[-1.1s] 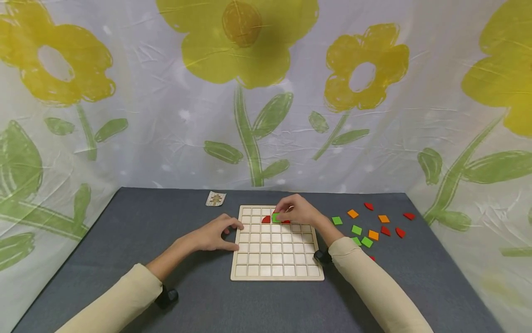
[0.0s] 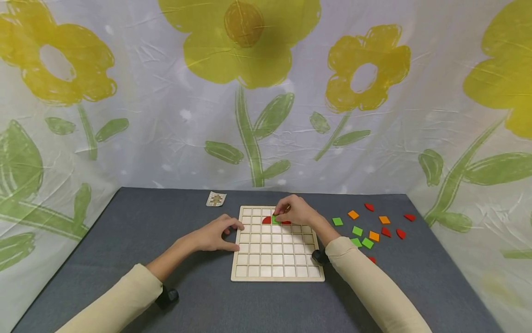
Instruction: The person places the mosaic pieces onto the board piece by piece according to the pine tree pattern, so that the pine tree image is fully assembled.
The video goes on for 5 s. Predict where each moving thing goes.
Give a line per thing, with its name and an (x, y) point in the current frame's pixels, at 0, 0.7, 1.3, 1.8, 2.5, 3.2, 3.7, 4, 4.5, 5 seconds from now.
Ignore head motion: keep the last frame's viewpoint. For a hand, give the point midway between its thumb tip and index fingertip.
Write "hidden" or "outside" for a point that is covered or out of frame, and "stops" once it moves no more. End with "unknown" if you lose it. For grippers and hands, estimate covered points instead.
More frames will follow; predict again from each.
orange square tile: (373, 236) (373, 236) (373, 236) (373, 236) (373, 236) (374, 235) (373, 234) (372, 229) (363, 225) (347, 222)
right hand: (269, 217) (287, 213) (310, 214) (331, 218) (360, 228) (362, 234) (361, 234) (362, 229) (352, 224) (337, 221)

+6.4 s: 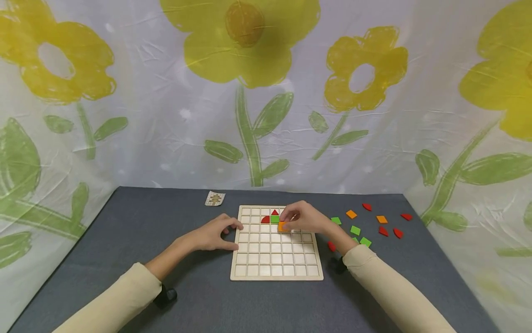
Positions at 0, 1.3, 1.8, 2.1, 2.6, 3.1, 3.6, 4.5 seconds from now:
right hand: (276, 224) (268, 226) (268, 225) (274, 223) (308, 216) (327, 216) stops

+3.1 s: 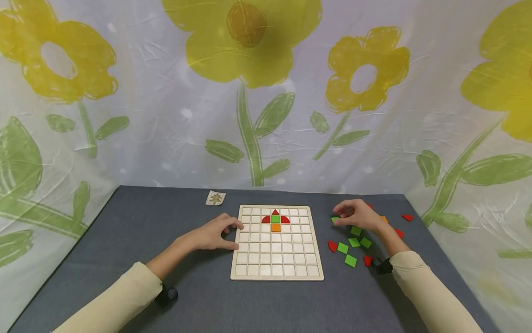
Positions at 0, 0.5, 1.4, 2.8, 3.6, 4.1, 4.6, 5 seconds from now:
green square tile: (336, 220) (336, 221) (334, 220) (290, 229) (271, 226) (269, 224) stops
right hand: (327, 217) (327, 221) (325, 220) (283, 227) (265, 222) (262, 220) stops

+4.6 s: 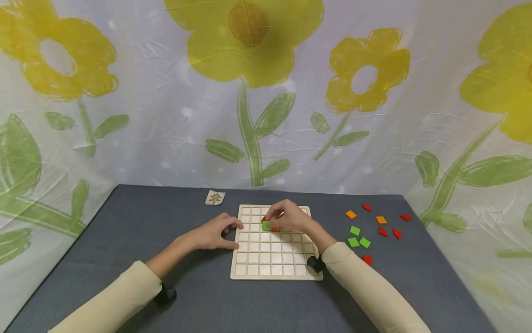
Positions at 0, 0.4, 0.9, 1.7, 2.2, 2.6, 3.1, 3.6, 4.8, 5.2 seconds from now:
right hand: (261, 222) (260, 222) (259, 223) (268, 222) (301, 224) (325, 228) (338, 235) (343, 240) (344, 242) (336, 235)

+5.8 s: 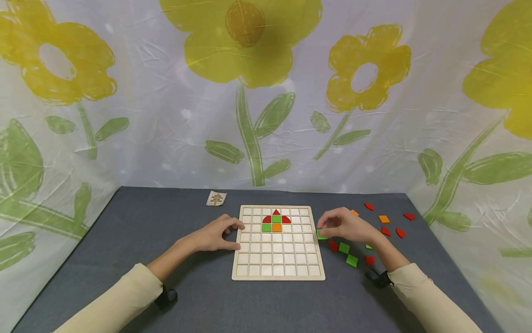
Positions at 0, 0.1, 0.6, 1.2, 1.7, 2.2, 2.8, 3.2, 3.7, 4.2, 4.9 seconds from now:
green square tile: (322, 234) (318, 233) (308, 231) (297, 230) (290, 226) stops
right hand: (312, 231) (310, 230) (300, 227) (290, 226) (282, 222) (281, 222) (280, 223) (285, 223) (303, 226) (321, 238) (323, 244)

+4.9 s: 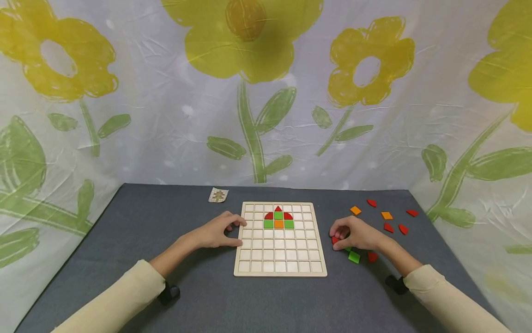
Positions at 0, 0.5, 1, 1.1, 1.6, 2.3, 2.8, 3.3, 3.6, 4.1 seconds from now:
red quarter-circle tile: (335, 241) (336, 241) (335, 236) (334, 235) (326, 229) (303, 225) (284, 224) (266, 223) (260, 223) (258, 224)
right hand: (325, 241) (325, 242) (325, 237) (325, 233) (319, 225) (297, 222) (279, 220) (260, 220) (254, 219) (253, 220)

